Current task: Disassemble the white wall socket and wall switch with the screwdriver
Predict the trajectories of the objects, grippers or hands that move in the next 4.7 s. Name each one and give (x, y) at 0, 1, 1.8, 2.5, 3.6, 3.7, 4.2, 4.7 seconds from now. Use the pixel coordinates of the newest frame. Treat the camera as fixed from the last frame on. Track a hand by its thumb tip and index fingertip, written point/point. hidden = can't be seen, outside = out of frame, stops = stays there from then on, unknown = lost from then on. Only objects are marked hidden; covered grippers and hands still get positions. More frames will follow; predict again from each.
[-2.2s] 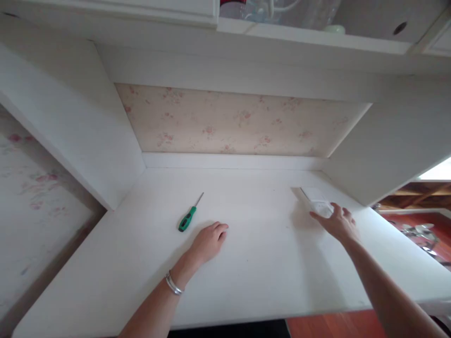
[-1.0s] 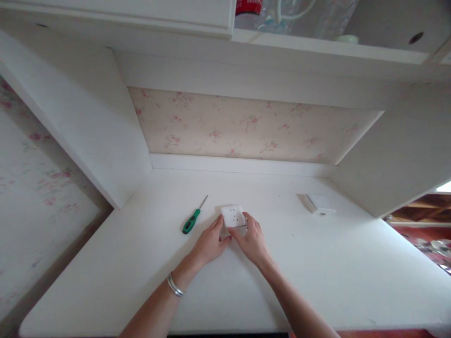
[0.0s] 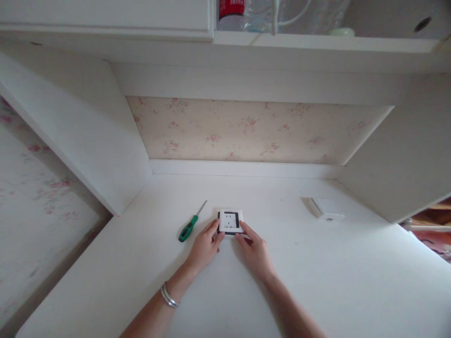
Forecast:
green-handled screwdriver: (192, 223) (192, 223) (192, 223) (216, 225) (259, 206) stops
white socket cover frame: (230, 221) (217, 213) (156, 192) stops
left hand: (223, 232)/(223, 220) (204, 218)/(207, 218) (164, 198)/(164, 201) (213, 226)/(219, 225) (233, 237)/(223, 210) stops
right hand: (239, 234)/(239, 222) (238, 246)/(240, 226) (240, 242)/(236, 236) (224, 253)/(214, 235) (257, 194)/(265, 198) (254, 193)/(262, 197) (255, 196)/(263, 199) (251, 198)/(258, 200)

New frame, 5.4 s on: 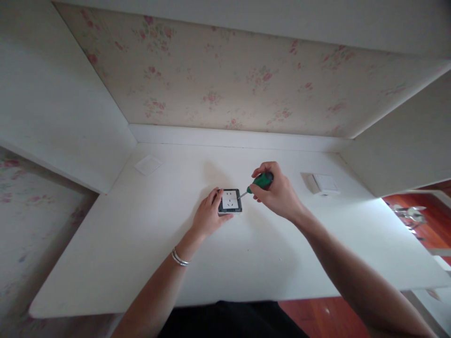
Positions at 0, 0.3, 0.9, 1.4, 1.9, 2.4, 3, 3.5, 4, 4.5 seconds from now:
green-handled screwdriver: (256, 185) (251, 181) (249, 182) (248, 185) (248, 180) (246, 182) (246, 184) (246, 180) (238, 186) (232, 184)
right hand: (254, 185)/(257, 174) (247, 175)/(256, 171) (246, 184)/(246, 177) (250, 178)/(244, 172) (244, 180)/(243, 170) (248, 179)/(239, 173) (246, 177)/(244, 172) (252, 178)/(245, 174) (243, 177)/(240, 180) (234, 177)/(233, 178)

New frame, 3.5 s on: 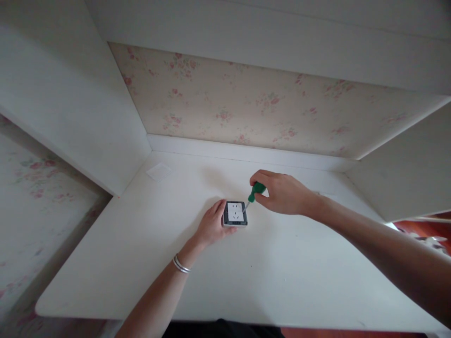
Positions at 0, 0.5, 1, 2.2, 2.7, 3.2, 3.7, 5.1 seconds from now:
green-handled screwdriver: (254, 193) (247, 198) (241, 196) (245, 195) (237, 200) stops
right hand: (259, 192)/(253, 187) (251, 190)/(248, 193) (242, 190)/(241, 191) (249, 185)/(248, 187) (234, 190)/(236, 193) (243, 195)/(235, 193) (231, 197)/(234, 190) (231, 193)/(234, 189)

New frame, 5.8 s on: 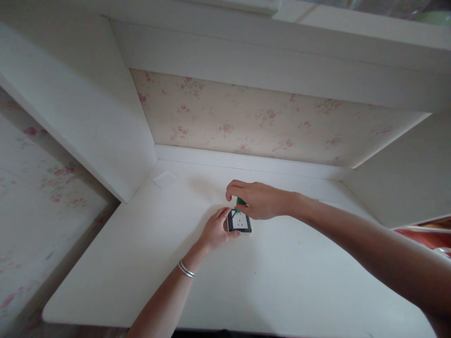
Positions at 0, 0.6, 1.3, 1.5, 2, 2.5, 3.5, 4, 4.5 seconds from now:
right hand: (238, 206)/(230, 201) (232, 197)/(235, 197) (233, 197)/(234, 193) (236, 205)/(231, 198) (236, 200)/(231, 197) (235, 196)/(234, 194) (237, 199)/(231, 194) (233, 202)/(230, 193) (240, 197)/(234, 193)

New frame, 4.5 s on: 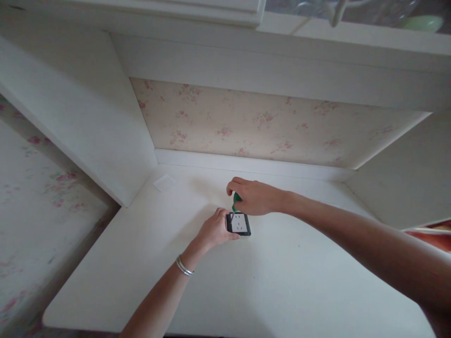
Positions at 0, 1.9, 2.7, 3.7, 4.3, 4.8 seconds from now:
green-handled screwdriver: (236, 202) (234, 206) (260, 189) (258, 229) stops
white socket module with dark rim: (238, 223) (238, 225) (223, 212) (219, 215) (213, 224) (234, 251)
left hand: (239, 238)/(231, 214) (236, 239)/(234, 210) (224, 227)/(219, 202) (219, 230)/(214, 205) (213, 240)/(206, 213) (232, 272)/(228, 238)
right hand: (235, 201)/(230, 197) (234, 205)/(232, 202) (275, 186)/(271, 182) (266, 235)/(264, 231) (267, 236)/(266, 234) (248, 250)/(238, 249)

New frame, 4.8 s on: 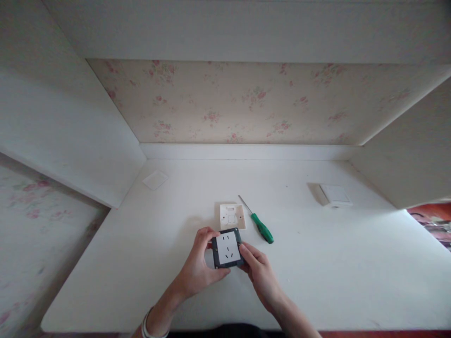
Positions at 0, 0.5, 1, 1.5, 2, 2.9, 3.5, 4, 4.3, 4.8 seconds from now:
white socket module with dark rim: (228, 248) (232, 247) (230, 242) (227, 240) (227, 243) (230, 252) (230, 256) stops
left hand: (226, 270)/(220, 235) (215, 241)/(219, 237) (218, 239)/(223, 238) (216, 236)/(217, 231) (217, 242)/(220, 237) (224, 261)/(224, 249) (224, 257)/(225, 249) (222, 252)/(224, 247) (226, 255)/(227, 252) (234, 261)/(239, 252)
right hand: (242, 246)/(231, 245) (245, 245)/(237, 249) (244, 243)/(235, 242) (240, 242)/(233, 238) (241, 248)/(240, 235) (242, 265)/(242, 242) (242, 262)/(240, 255) (240, 260)/(238, 254) (235, 262)/(234, 258) (236, 262)/(236, 254)

